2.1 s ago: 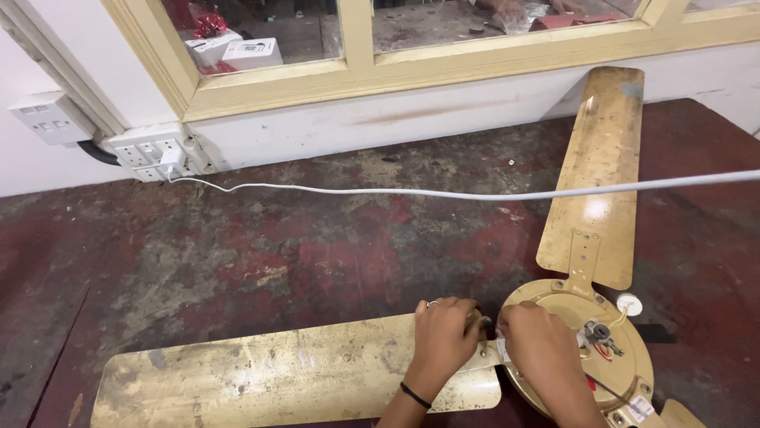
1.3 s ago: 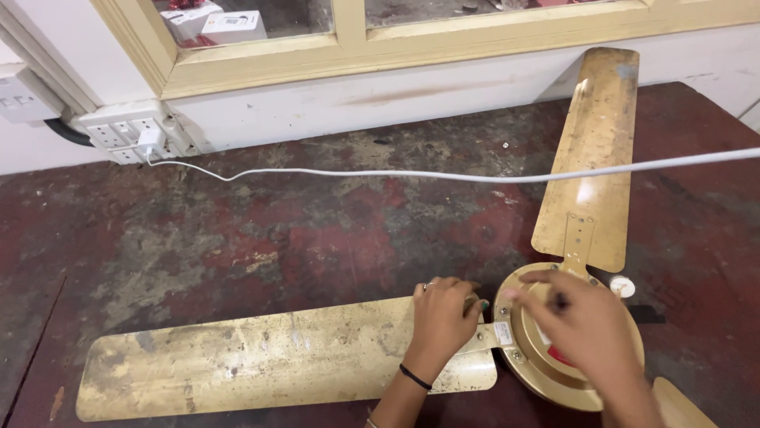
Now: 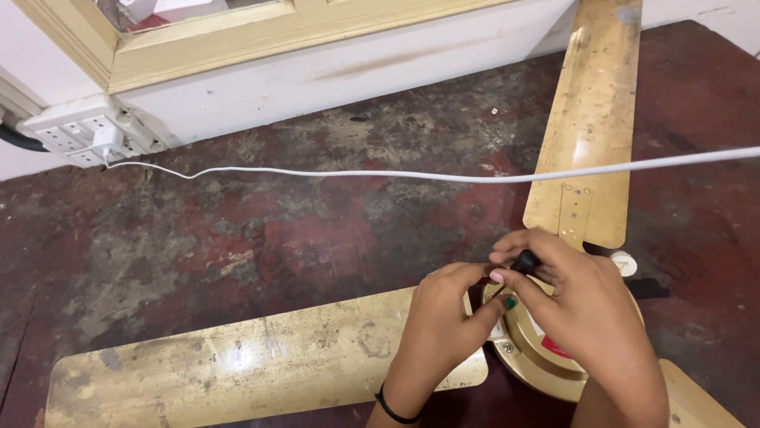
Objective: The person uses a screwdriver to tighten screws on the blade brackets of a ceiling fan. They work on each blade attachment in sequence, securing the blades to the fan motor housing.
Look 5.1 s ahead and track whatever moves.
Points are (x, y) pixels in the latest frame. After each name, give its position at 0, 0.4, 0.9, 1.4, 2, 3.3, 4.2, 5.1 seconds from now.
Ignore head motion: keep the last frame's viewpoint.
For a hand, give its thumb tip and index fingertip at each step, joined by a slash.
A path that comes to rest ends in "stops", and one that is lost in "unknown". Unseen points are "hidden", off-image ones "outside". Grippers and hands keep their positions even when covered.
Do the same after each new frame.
black-handled screwdriver: (517, 269) (522, 277) (525, 285) (525, 283) (524, 280) (518, 284) (516, 282) (511, 283)
left hand: (505, 302)/(495, 273) (501, 297)/(493, 270) (481, 297)/(473, 268) (474, 295)/(466, 270) (474, 294)/(466, 271) (473, 296)/(465, 273) (485, 301)/(475, 274) (514, 294)/(511, 274)
right hand: (498, 272)/(510, 248) (517, 282)/(509, 234) (521, 278)/(525, 237) (527, 277)/(525, 238) (525, 280)/(525, 241) (509, 284)/(510, 243) (497, 291)/(527, 270) (545, 293)/(532, 272)

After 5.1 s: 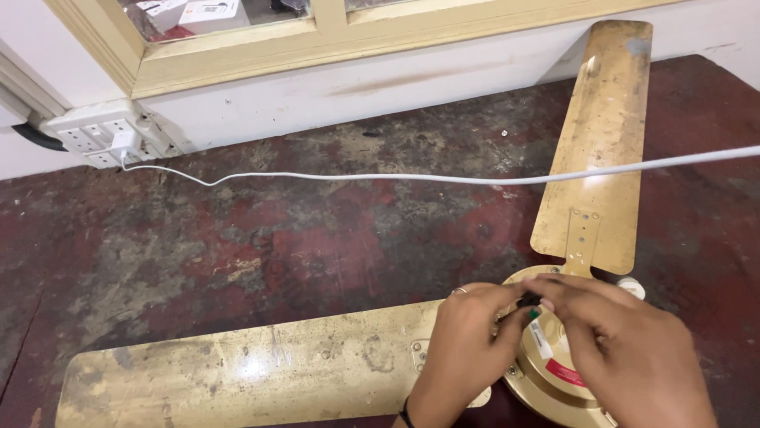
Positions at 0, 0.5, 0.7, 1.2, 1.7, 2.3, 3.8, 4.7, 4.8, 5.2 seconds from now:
black-handled screwdriver: (526, 302) (528, 306) (527, 320) (535, 304) (527, 304) (524, 300) (528, 303) (515, 296) (517, 296) (514, 302)
left hand: (530, 313)/(527, 293) (537, 315)/(527, 303) (536, 330)/(520, 333) (543, 325)/(530, 291) (526, 315)/(527, 307) (527, 310)/(521, 296) (530, 316)/(527, 280) (520, 304)/(510, 284) (520, 307)/(510, 285) (519, 312)/(514, 305)
right hand: (561, 314)/(547, 292) (529, 312)/(570, 310) (550, 325)/(534, 298) (542, 292)/(568, 286) (553, 316)/(532, 288) (520, 306)/(561, 306) (541, 302)/(547, 274) (525, 306)/(528, 286) (528, 308)/(532, 288) (529, 314)/(519, 288)

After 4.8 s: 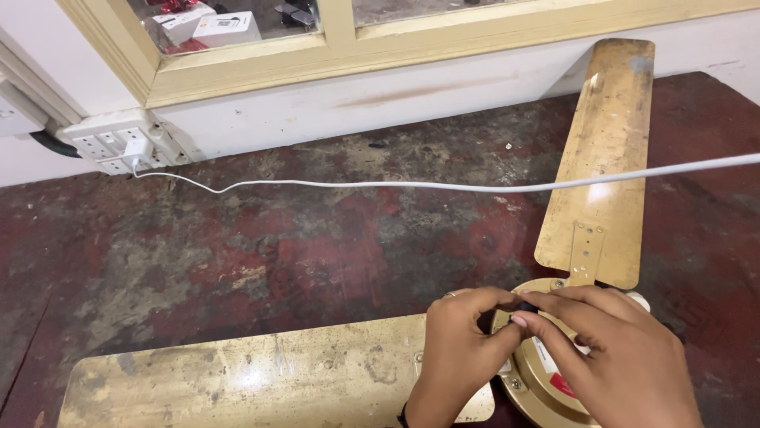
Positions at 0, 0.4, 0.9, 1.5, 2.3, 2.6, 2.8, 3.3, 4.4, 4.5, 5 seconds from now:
black-handled screwdriver: (522, 310) (519, 317) (526, 307) (528, 309) (526, 314) (530, 321) (531, 319) (538, 324) (529, 306) stops
left hand: (525, 321)/(515, 299) (524, 326)/(519, 319) (522, 320)/(519, 313) (532, 321)/(525, 305) (518, 324)/(510, 293) (520, 332)/(511, 299) (528, 341)/(524, 313) (531, 337)/(536, 313) (530, 320)/(529, 302) (527, 320)/(525, 300) (530, 321)/(527, 294)
right hand: (533, 323)/(537, 303) (534, 329)/(524, 302) (541, 313)/(532, 295) (524, 309)/(554, 305) (543, 328)/(529, 301) (535, 325)/(535, 301) (532, 325)/(552, 311) (533, 332)/(567, 326) (542, 316)/(549, 296) (549, 318)/(541, 291) (553, 321)/(539, 287)

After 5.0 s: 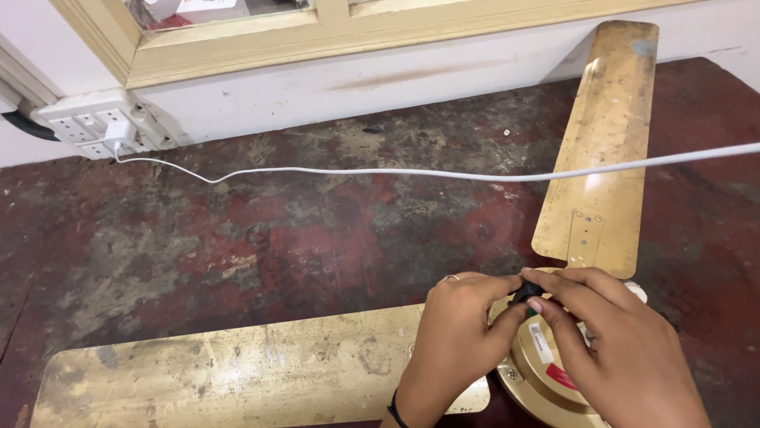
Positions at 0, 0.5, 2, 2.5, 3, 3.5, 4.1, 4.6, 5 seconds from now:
left hand: (524, 308)/(522, 281) (527, 318)/(516, 308) (529, 307)/(519, 290) (523, 311)/(523, 297) (519, 312)/(509, 308) (529, 311)/(523, 287) (523, 309)/(516, 309) (521, 317)/(515, 313) (528, 315)/(520, 307)
right hand: (547, 307)/(534, 273) (531, 315)/(534, 291) (537, 304)/(539, 280) (533, 308)/(549, 293) (525, 309)/(533, 282) (536, 306)/(527, 279) (533, 304)/(529, 277) (532, 309)/(531, 282) (530, 312)/(529, 286)

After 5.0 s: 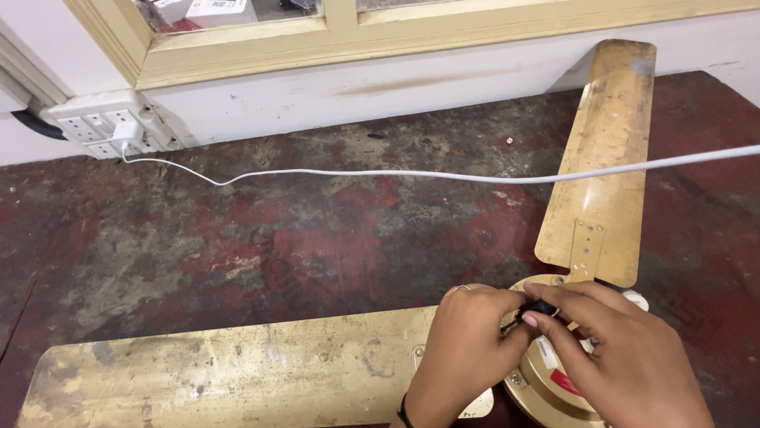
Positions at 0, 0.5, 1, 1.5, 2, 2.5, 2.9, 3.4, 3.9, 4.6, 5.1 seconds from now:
black-handled screwdriver: (533, 309) (533, 310) (534, 302) (533, 306) (541, 304) (535, 301) (537, 306) (535, 298) (528, 299) (572, 359) (544, 345)
left hand: (533, 323)/(525, 315) (532, 323)/(526, 306) (524, 315)/(517, 316) (542, 323)/(536, 305) (529, 320)/(529, 317) (541, 314)/(528, 311) (537, 316)/(532, 303) (536, 314)/(531, 304) (525, 314)/(526, 301) (525, 331)/(510, 296) (527, 331)/(514, 305)
right hand: (535, 320)/(533, 294) (541, 322)/(538, 295) (548, 314)/(537, 285) (533, 305)/(559, 294) (539, 314)/(558, 301) (553, 313)/(543, 283) (551, 315)/(552, 293) (537, 306)/(548, 291) (529, 306)/(541, 285) (584, 354)/(598, 324) (552, 341)/(570, 323)

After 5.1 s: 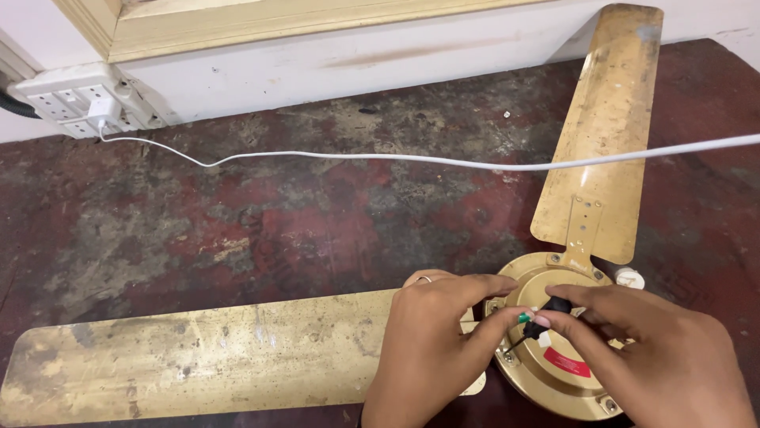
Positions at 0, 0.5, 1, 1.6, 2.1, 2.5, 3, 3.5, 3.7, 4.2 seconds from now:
left hand: (524, 311)/(510, 284) (526, 311)/(511, 285) (521, 313)/(513, 290) (534, 340)/(528, 314) (548, 336)/(541, 331) (555, 344)/(547, 332) (547, 332)/(533, 329) (547, 345)/(534, 336) (551, 338)/(537, 324) (555, 348)/(535, 330)
right hand: (549, 319)/(568, 301) (550, 325)/(572, 305) (548, 321)/(561, 301) (544, 333)/(572, 322) (554, 329)/(554, 294) (561, 335)/(556, 317) (553, 320)/(573, 303) (538, 329)/(573, 330) (544, 326)/(582, 338) (576, 348)/(552, 315)

